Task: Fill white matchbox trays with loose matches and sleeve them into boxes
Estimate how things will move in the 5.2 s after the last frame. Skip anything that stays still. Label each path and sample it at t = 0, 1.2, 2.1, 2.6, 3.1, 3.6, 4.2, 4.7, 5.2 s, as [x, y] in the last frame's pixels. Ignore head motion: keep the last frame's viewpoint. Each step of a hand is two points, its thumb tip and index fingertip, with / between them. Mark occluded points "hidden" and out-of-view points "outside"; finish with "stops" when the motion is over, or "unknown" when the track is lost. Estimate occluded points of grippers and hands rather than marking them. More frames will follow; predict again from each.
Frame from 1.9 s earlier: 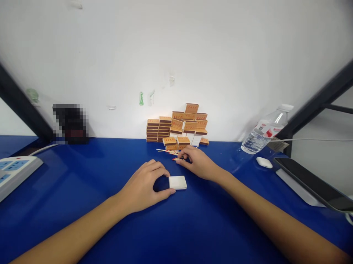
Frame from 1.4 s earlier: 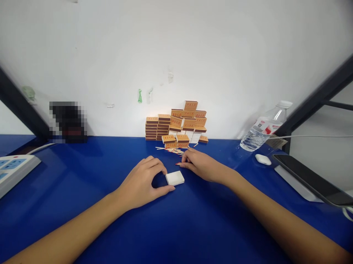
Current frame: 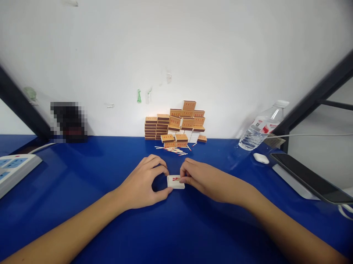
small bunch of red-tipped matches: [178, 179] [176, 186] hidden hidden hidden hidden hidden hidden hidden
small bunch of red-tipped matches: hidden hidden hidden [182, 154] [184, 160] [175, 180] [175, 182] [176, 184] hidden
right hand: [181, 178]/[185, 182] [182, 181]/[183, 186] [192, 161]/[192, 164] [185, 157]/[184, 155] [189, 159]/[192, 162] [181, 178]/[180, 179] [178, 181]/[178, 184] [176, 182]/[176, 184] [175, 173]/[180, 179]

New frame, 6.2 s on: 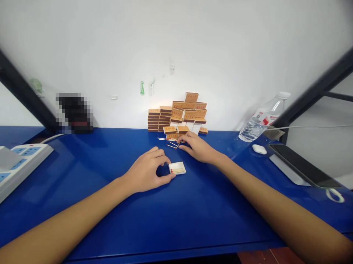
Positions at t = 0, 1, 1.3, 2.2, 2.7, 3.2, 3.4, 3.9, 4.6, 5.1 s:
white matchbox tray: [178, 169] [177, 167] [172, 159] [174, 164] [172, 163] [173, 164] [174, 166] [175, 167] [174, 165] [172, 165]
small bunch of red-tipped matches: [173, 145] [172, 146] [175, 146] [179, 144] [172, 162] [173, 163] hidden hidden hidden hidden
small bunch of red-tipped matches: hidden hidden hidden [161, 147] [161, 147] [161, 147] [161, 147] [161, 149] [170, 164] hidden
left hand: [174, 175]/[171, 168] [175, 173]/[170, 166] [170, 165]/[165, 161] [172, 170]/[167, 164] [170, 168]/[167, 163] [171, 170]/[166, 164] [173, 172]/[168, 166] [172, 174]/[166, 169] [171, 170]/[166, 167] [170, 170]/[165, 166]
right hand: [181, 146]/[179, 145] [175, 146]/[177, 147] [179, 146]/[181, 148] [185, 145]/[185, 146] [173, 161]/[176, 164] [179, 161]/[179, 164] [175, 159]/[177, 162] [164, 150]/[166, 153] [175, 162]/[176, 166] [171, 147]/[173, 150]

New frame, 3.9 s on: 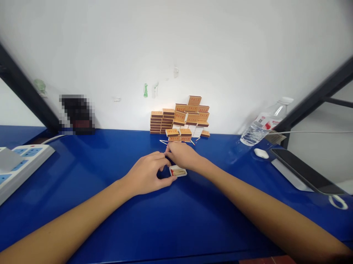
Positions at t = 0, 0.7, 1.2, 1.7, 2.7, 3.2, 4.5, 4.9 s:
white matchbox tray: [178, 171] [177, 169] [175, 168] [177, 170] [176, 168] [174, 160] [163, 147] [163, 149]
small bunch of red-tipped matches: [166, 153] [177, 169] hidden hidden hidden hidden hidden hidden
red-tipped match: hidden hidden hidden hidden [183, 153] [177, 156] [172, 166] [174, 171]
left hand: [175, 177]/[169, 173] [174, 174]/[169, 170] [173, 174]/[168, 169] [174, 176]/[168, 170] [174, 175]/[170, 168] [171, 166]/[167, 163] [161, 153]/[156, 149] [161, 154]/[156, 150]
right hand: [167, 153]/[169, 156] [178, 166]/[179, 170] [174, 150]/[176, 153] [167, 147]/[168, 144] [184, 154]/[181, 153] [178, 156]/[177, 159] [181, 158]/[171, 160] [177, 169]/[168, 169]

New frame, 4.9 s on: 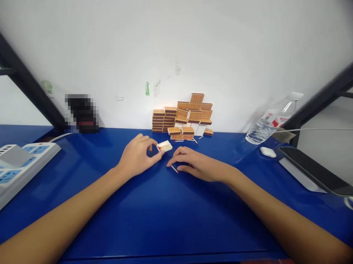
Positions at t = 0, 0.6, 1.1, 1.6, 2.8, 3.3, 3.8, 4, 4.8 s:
white matchbox tray: [164, 147] [172, 157] [174, 161] [176, 164] stops
red-tipped match: [175, 169] [173, 155] hidden hidden hidden hidden hidden hidden hidden
left hand: [162, 151]/[157, 148] [170, 160]/[166, 155] [172, 166]/[169, 161] [173, 170]/[170, 164] stops
right hand: [178, 167]/[169, 167] [178, 152]/[178, 154] [180, 159]/[179, 162] [184, 145]/[180, 142] [181, 153]/[183, 155] [178, 159]/[179, 162] [196, 138]/[199, 142] [198, 136]/[197, 141] [195, 141]/[195, 143]

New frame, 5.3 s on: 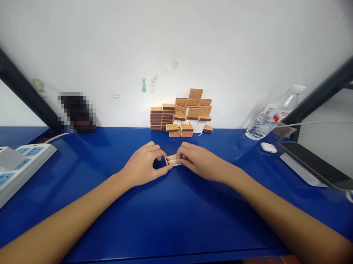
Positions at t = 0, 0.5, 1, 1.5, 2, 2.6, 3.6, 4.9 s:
white matchbox tray: [173, 161] [176, 163] [173, 161] [173, 160] [175, 159] [174, 160] [174, 161] [182, 147]
orange matchbox sleeve: [208, 129] [208, 129] [208, 129] [208, 129] [208, 129] [208, 129] [169, 144] [165, 144]
red-tipped match: [200, 134] [200, 135] [200, 137] [175, 154] hidden hidden hidden hidden
left hand: [171, 167]/[167, 162] [173, 169]/[170, 162] [171, 166]/[168, 160] [170, 166]/[167, 160] [172, 165]/[169, 159] [171, 165]/[169, 159] [168, 154]/[166, 141] [161, 149]/[164, 138]
right hand: [179, 160]/[181, 163] [201, 135]/[199, 134] [203, 136]/[203, 138] [178, 153]/[178, 155] [199, 130]/[199, 134] [209, 129]/[213, 134] [176, 147]/[179, 145] [187, 151]/[179, 142]

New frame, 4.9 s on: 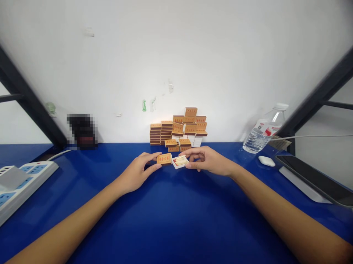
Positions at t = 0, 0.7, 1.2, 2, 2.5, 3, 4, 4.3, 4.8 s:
white matchbox tray: [180, 162] [180, 160] [180, 157] [180, 171] stops
orange matchbox sleeve: [164, 159] [164, 160] [164, 160] [161, 155] stops
right hand: [186, 167]/[178, 157] [185, 164]/[183, 153] [184, 161]/[185, 151] [180, 164]/[182, 166] [178, 164]/[179, 166] [183, 155]/[179, 155] [181, 157]/[179, 157] [175, 163]/[174, 164] [176, 163]/[178, 164]

